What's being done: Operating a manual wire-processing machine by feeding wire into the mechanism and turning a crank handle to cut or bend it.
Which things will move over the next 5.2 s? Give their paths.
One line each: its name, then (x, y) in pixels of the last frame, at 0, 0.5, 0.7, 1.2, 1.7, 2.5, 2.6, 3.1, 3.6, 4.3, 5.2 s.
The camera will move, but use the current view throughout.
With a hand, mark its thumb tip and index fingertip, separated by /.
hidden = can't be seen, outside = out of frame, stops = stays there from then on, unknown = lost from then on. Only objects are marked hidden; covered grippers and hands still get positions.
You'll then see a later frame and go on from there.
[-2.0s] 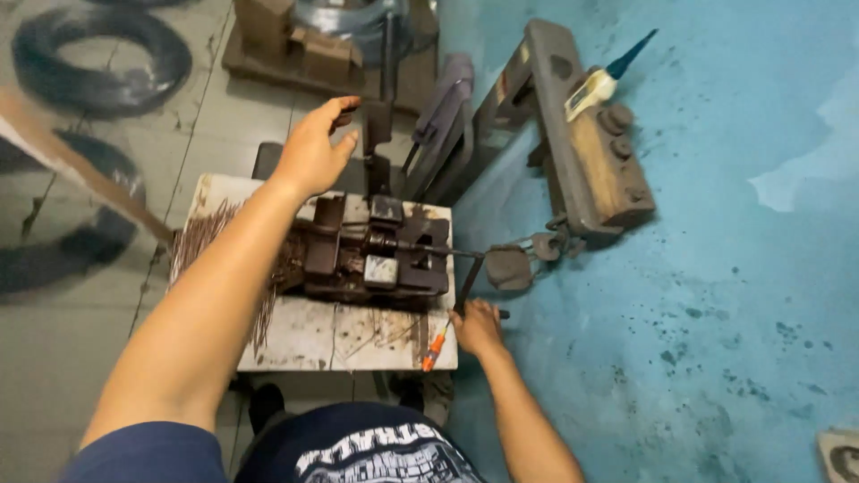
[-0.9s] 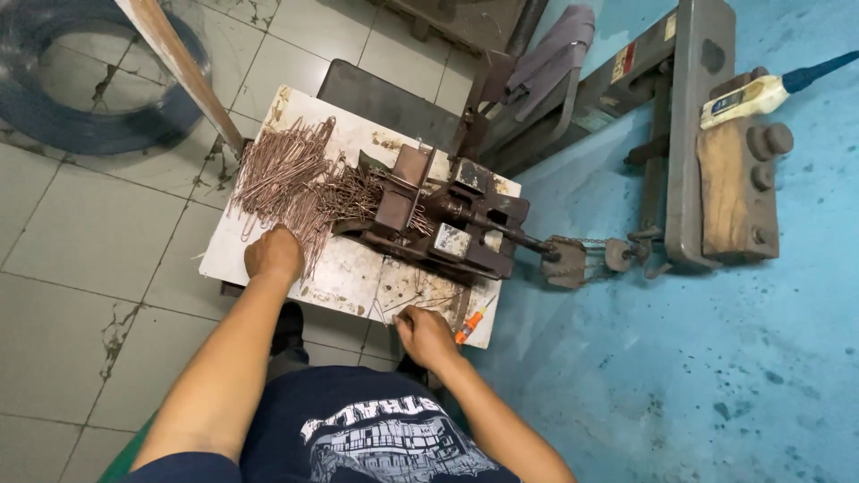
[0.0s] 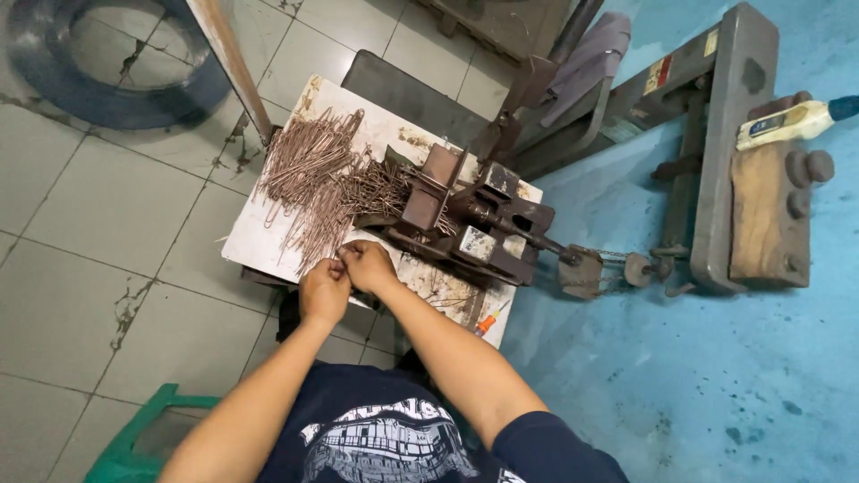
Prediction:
bent metal crank handle: (561, 252) (561, 252) (561, 252) (561, 252) (561, 252) (561, 252) (561, 252) (561, 252) (559, 260) (561, 229) (548, 271)
thin copper wire loop: (341, 260) (353, 252) (363, 255) (357, 261) (382, 255) (479, 206) (477, 205) hidden hidden hidden hidden
left hand: (347, 268)/(341, 271) (330, 245)/(324, 238) (338, 255)/(334, 249) (317, 238)/(312, 235) (364, 224)/(361, 219) (447, 220)/(456, 193) (451, 226)/(456, 194) (445, 200)/(440, 202) (444, 213)/(448, 193) (433, 221)/(465, 187) (674, 4)/(649, 2)
right hand: (341, 253)/(342, 251) (359, 257)/(351, 263) (375, 262)/(365, 268) (371, 269)/(371, 267) (400, 278)/(398, 270) (509, 221)/(503, 219) (507, 220)/(502, 217) (427, 266)/(430, 261) (551, 275)/(575, 249) (543, 261)/(564, 216) (509, 321)/(533, 281)

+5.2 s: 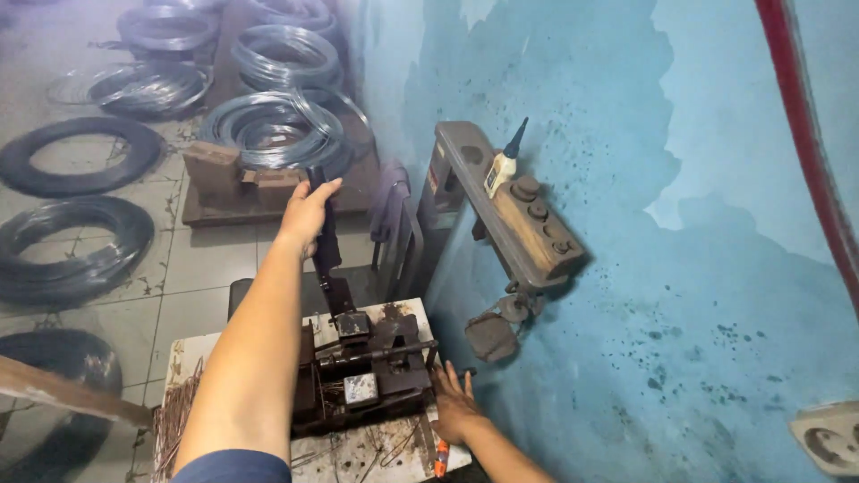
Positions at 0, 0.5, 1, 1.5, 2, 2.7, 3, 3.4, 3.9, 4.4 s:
dark metal clamp lever with black handle: (326, 235) (358, 343) (362, 372) stops
bent metal crank handle: (432, 362) (432, 375) (418, 303) (419, 375) (425, 333) (420, 339) (396, 326) (422, 340) (388, 305) (427, 346)
left hand: (339, 182)/(334, 183) (395, 360)/(377, 371) (398, 429)/(385, 434) (400, 434)/(389, 434) (396, 433)/(385, 434) (391, 427)/(380, 435) (392, 428)/(381, 435) (397, 435)/(388, 432) stops
right hand: (432, 425)/(432, 377) (448, 428)/(440, 396) (445, 274)/(446, 262) (459, 438)/(457, 421) (435, 339)/(438, 338) (437, 353)/(436, 351) (474, 347)/(472, 341) (425, 344)/(432, 344) (457, 296)/(453, 279) (446, 386)/(446, 374)

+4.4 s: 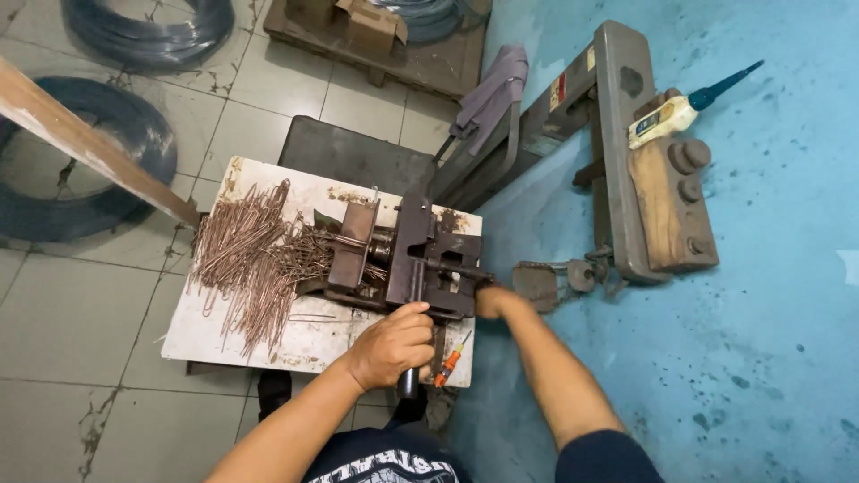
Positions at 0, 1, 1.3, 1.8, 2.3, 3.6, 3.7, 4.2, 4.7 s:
dark metal clamp lever with black handle: (417, 282) (440, 115) (436, 122) (432, 114) stops
bent metal crank handle: (486, 282) (645, 440) (573, 378) (506, 322) (505, 303) stops
thin copper wire loop: hidden hidden hidden hidden hidden (392, 302) (393, 284) (394, 250) (394, 254)
left hand: (438, 367)/(429, 355) (467, 111)/(448, 76) (433, 137)/(431, 82) (377, 256)/(376, 251) (370, 252)/(383, 242) (351, 291)/(352, 289) (353, 278)/(353, 276) (359, 265)/(365, 242) (372, 277)/(378, 248)
right hand: (474, 317)/(477, 305) (489, 348)/(520, 376) (483, 343)/(494, 342) (473, 325)/(490, 315) (465, 336)/(479, 321) (433, 331)/(427, 325) (441, 309)/(436, 301) (429, 260)/(428, 256) (415, 263)/(414, 260)

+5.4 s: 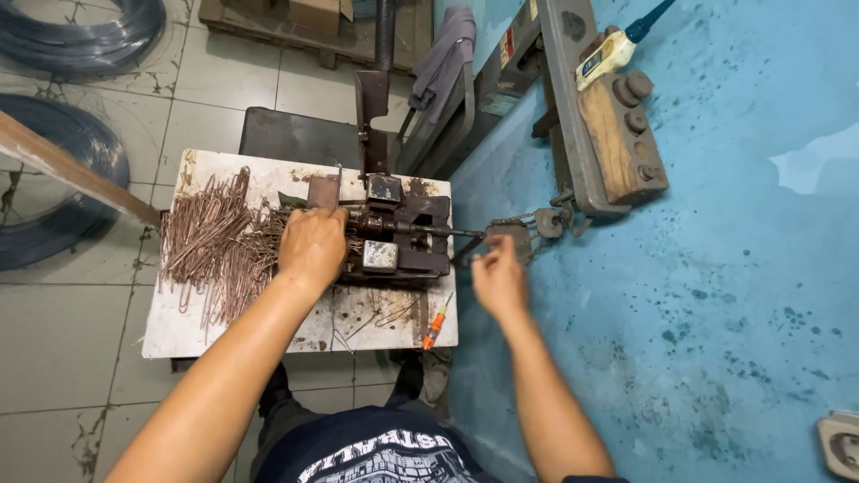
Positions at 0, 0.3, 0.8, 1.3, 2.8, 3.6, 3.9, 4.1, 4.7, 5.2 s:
dark metal clamp lever with black handle: (380, 78) (380, 78) (380, 78) (380, 78) (385, 243) stops
bent metal crank handle: (468, 248) (470, 239) (464, 203) (463, 255) (472, 194) (465, 189) (453, 254) (470, 257) (454, 269) (457, 209)
left hand: (335, 230)/(344, 225) (334, 227)/(343, 223) (332, 236)/(351, 205) (349, 226)/(344, 184) (418, 312)/(404, 312) stops
right hand: (474, 263)/(486, 246) (458, 253)/(465, 227) (457, 237)/(464, 190) (437, 313)/(447, 271) (498, 159)/(501, 145) (493, 156)/(497, 143) (447, 300)/(457, 300) (513, 306)/(515, 296) (467, 333)/(476, 323) (454, 201)/(455, 196)

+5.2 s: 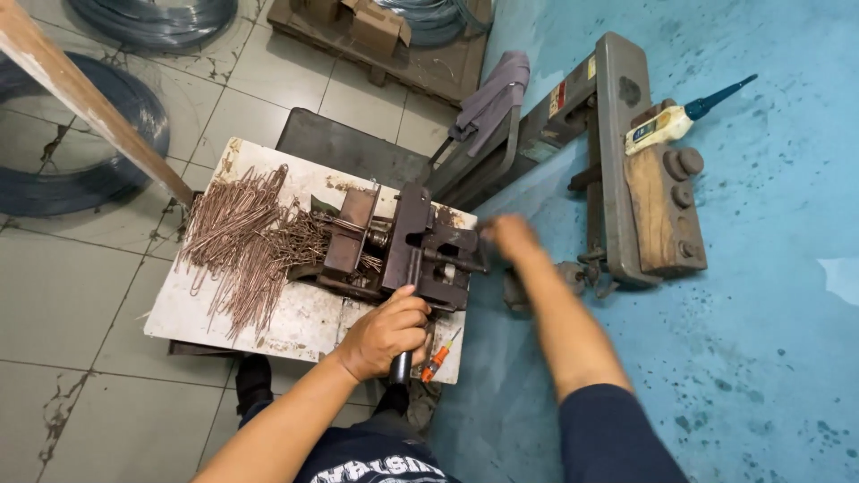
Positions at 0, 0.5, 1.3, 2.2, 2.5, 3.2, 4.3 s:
dark metal clamp lever with black handle: (412, 271) (413, 271) (414, 270) (444, 105) (441, 115) stops
bent metal crank handle: (483, 248) (511, 298) (479, 273) (498, 320) (492, 309) (493, 286) (493, 286)
left hand: (432, 345)/(417, 342) (435, 347)/(419, 344) (437, 349)/(428, 341) (467, 99)/(454, 54) (441, 120)/(448, 79) (253, 305)/(248, 295) (259, 341)/(255, 334)
right hand: (480, 238)/(482, 233) (532, 340)/(534, 331) (460, 275)/(462, 264) (492, 344)/(487, 354) (486, 332)/(488, 331) (302, 339)/(303, 336) (251, 321)/(262, 320)

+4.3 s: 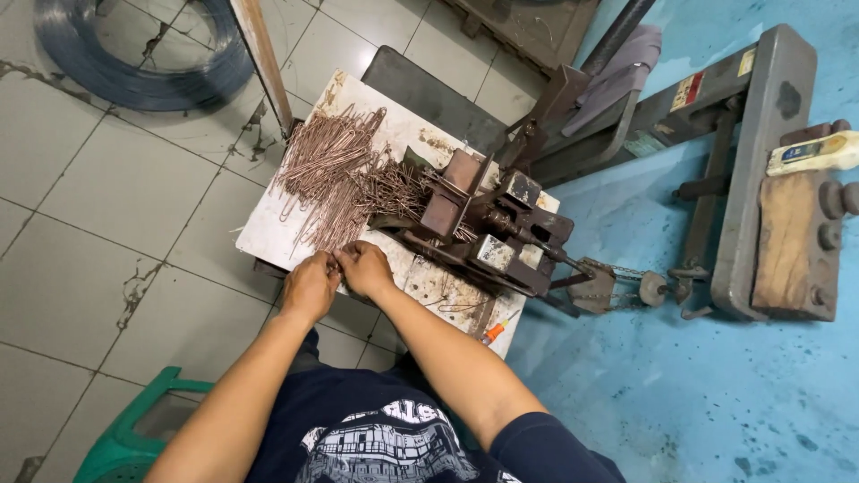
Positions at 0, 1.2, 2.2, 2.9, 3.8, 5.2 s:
bent metal crank handle: (569, 280) (569, 280) (569, 280) (569, 280) (569, 280) (548, 271)
thin copper wire loop: (334, 258) (353, 299) (460, 275) (510, 217) hidden hidden
left hand: (334, 275)/(331, 268) (326, 261)/(330, 245) (420, 261)/(423, 241) (468, 222)/(475, 200) (465, 213)/(466, 213) (462, 232)/(491, 188)
right hand: (333, 256)/(340, 256) (363, 312)/(365, 312) (493, 312)/(490, 304) (547, 236)/(547, 229) (453, 288)/(457, 270) (532, 299)/(540, 289)

